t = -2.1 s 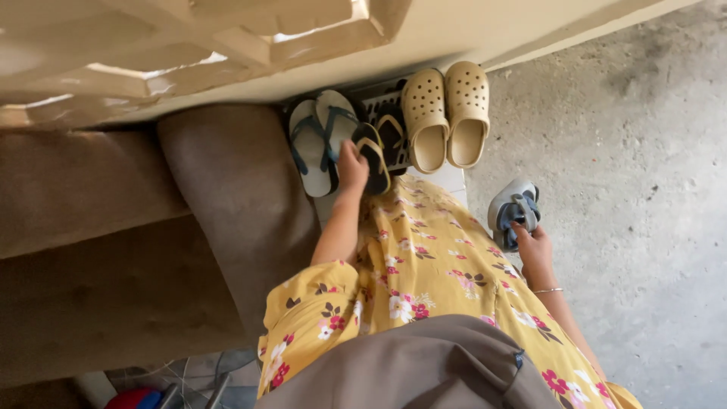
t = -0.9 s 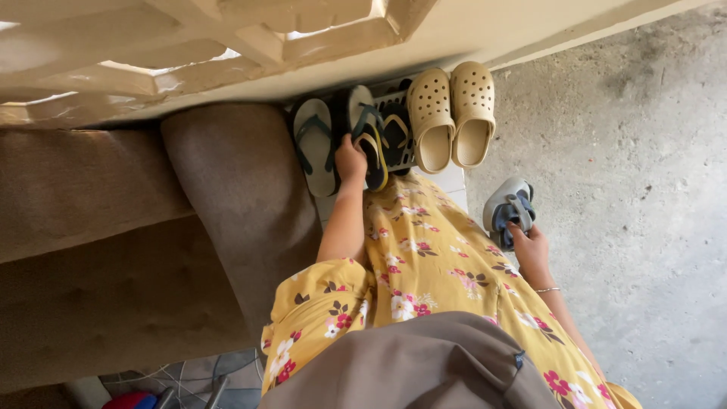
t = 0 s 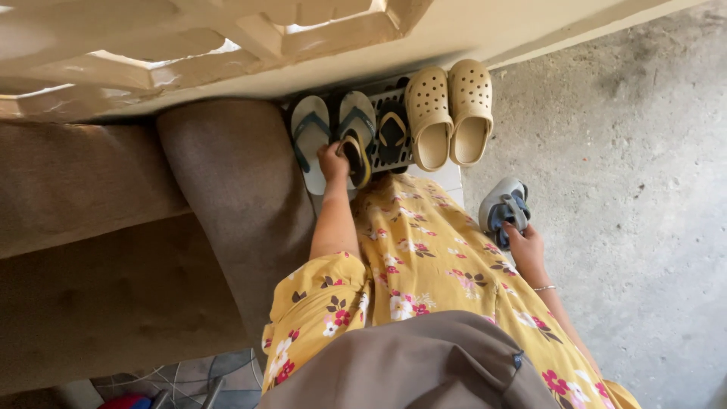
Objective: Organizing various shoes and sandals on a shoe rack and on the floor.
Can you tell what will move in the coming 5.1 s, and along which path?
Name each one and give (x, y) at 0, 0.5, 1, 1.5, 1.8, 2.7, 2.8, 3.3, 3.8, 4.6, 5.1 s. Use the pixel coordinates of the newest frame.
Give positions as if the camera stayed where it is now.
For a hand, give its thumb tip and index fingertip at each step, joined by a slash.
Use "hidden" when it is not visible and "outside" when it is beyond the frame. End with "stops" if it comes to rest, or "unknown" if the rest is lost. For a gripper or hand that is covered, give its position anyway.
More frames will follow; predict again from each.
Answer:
small black flip-flop with tan strap: (356, 160) (322, 154) (301, 160) stops
small black flip-flop with tan strap: (391, 132) (391, 132) (391, 132) (391, 132) (396, 130) (356, 141) (363, 134) (339, 150) (331, 159) stops
grey flip-flop with dark teal strap: (357, 123) (357, 123) (353, 134) (357, 127) (372, 125) stops
pair of beige clogs: (449, 115) (449, 115) (449, 115) (449, 115) (449, 115) (449, 115) (449, 115) (449, 115) (448, 120) (399, 146) (397, 135)
small grey and blue sandal: (511, 211) (513, 211) (515, 210) (517, 213) (535, 228) (517, 208) (516, 208) (529, 234) (540, 236) (566, 240) (569, 236)
small grey sandal with dark insole: (491, 212) (491, 211) (493, 212) (496, 213) (512, 228) (495, 208) (494, 208) (505, 232) (516, 234) (540, 235) (542, 231)
left hand: (340, 143)/(339, 136) (317, 147)/(310, 130) (344, 168)/(330, 177) (360, 161)/(350, 155) (401, 146)/(397, 134) (367, 159)/(361, 152) (371, 149)/(368, 141) (372, 146)/(369, 133) (462, 158)/(460, 139) (426, 167)/(408, 157) (436, 153)/(413, 145)
right hand: (506, 223)/(507, 221) (508, 220)/(508, 220) (510, 220)/(510, 219) (511, 223)/(512, 223) (529, 239)/(528, 237) (513, 220)/(513, 220) (513, 222)/(514, 222) (522, 244)/(522, 244) (534, 248)/(532, 245) (562, 253)/(561, 251) (567, 249)/(565, 246)

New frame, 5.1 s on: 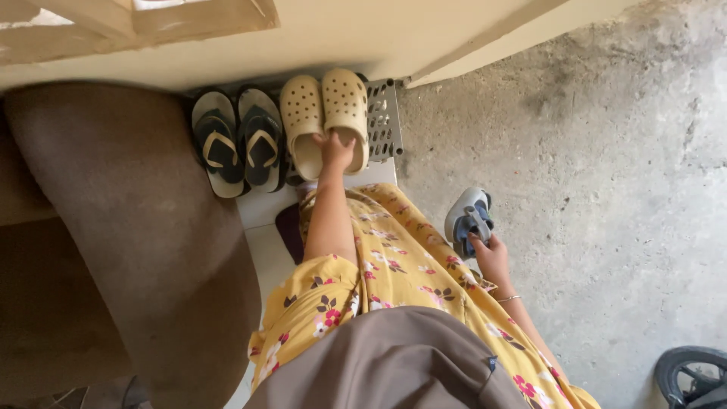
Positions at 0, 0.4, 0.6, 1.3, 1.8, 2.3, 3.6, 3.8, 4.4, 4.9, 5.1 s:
grey flip-flop with dark teal strap: (257, 114) (257, 114) (257, 114) (257, 114) (257, 114) (257, 114) (200, 121) (191, 119) (214, 102) stops
pair of beige clogs: (325, 123) (333, 116) (304, 116) stops
small grey and blue sandal: (475, 222) (465, 208) (429, 162) (409, 134) (371, 121) (372, 119) (336, 116) stops
small grey sandal with dark insole: (457, 223) (447, 209) (408, 163) (345, 143) stops
left hand: (354, 136)/(333, 127) (348, 147)/(342, 132) (330, 173)/(328, 166) (259, 220)/(257, 213) (256, 199)/(254, 191) (263, 187)/(263, 180) (216, 178)/(223, 181) (198, 177)/(204, 176) (147, 178)/(155, 178) (160, 178)/(168, 173) (173, 184)/(180, 176)
right hand: (471, 233)/(472, 232) (458, 224)/(461, 219) (414, 183)/(423, 181) (397, 151)/(394, 142) (365, 155)/(354, 146) (356, 153)/(353, 136) (316, 196)/(318, 189) (318, 201)/(319, 194) (317, 200)/(319, 192) (341, 212)/(343, 204) (358, 224)/(359, 216)

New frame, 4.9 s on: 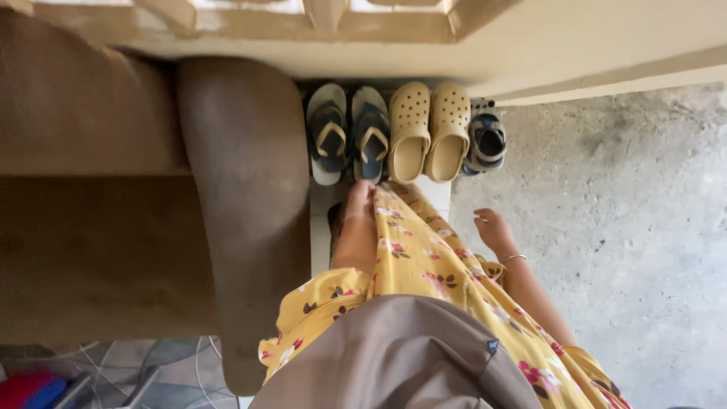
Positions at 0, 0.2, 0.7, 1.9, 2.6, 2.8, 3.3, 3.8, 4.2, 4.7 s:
small black flip-flop with tan strap: (331, 139) (331, 139) (331, 139) (331, 139) (322, 110) (346, 118) stops
small black flip-flop with tan strap: (371, 144) (371, 144) (371, 144) (350, 126) (379, 117) stops
left hand: (336, 161)/(335, 158) (346, 169)/(345, 163) (346, 194)/(347, 188) (350, 163)/(347, 141) (321, 93)/(304, 66) (354, 129)/(350, 112) (362, 195)/(371, 179) (401, 199)/(400, 189) (407, 179)/(408, 142) (389, 165)/(390, 118)
right hand: (474, 220)/(474, 212) (485, 234)/(485, 226) (461, 215)/(458, 207) (368, 205)/(368, 205) (409, 260)/(412, 256) (411, 259)/(414, 254) (446, 282)/(447, 276) (449, 238)/(450, 227) (455, 182)/(464, 150) (459, 161)/(478, 123)

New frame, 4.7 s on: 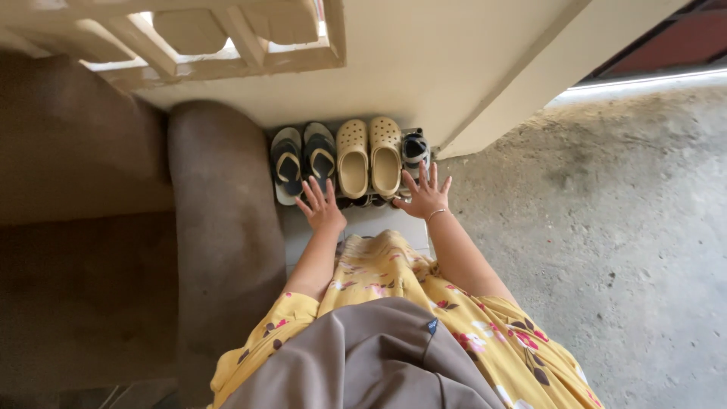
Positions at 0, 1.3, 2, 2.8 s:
left hand: (333, 215)/(326, 176) (335, 181)/(348, 147) (340, 194)/(352, 156) (370, 194)/(368, 149)
right hand: (392, 204)/(405, 170) (404, 212)/(432, 192) (407, 234)/(435, 212) (409, 232)/(438, 211)

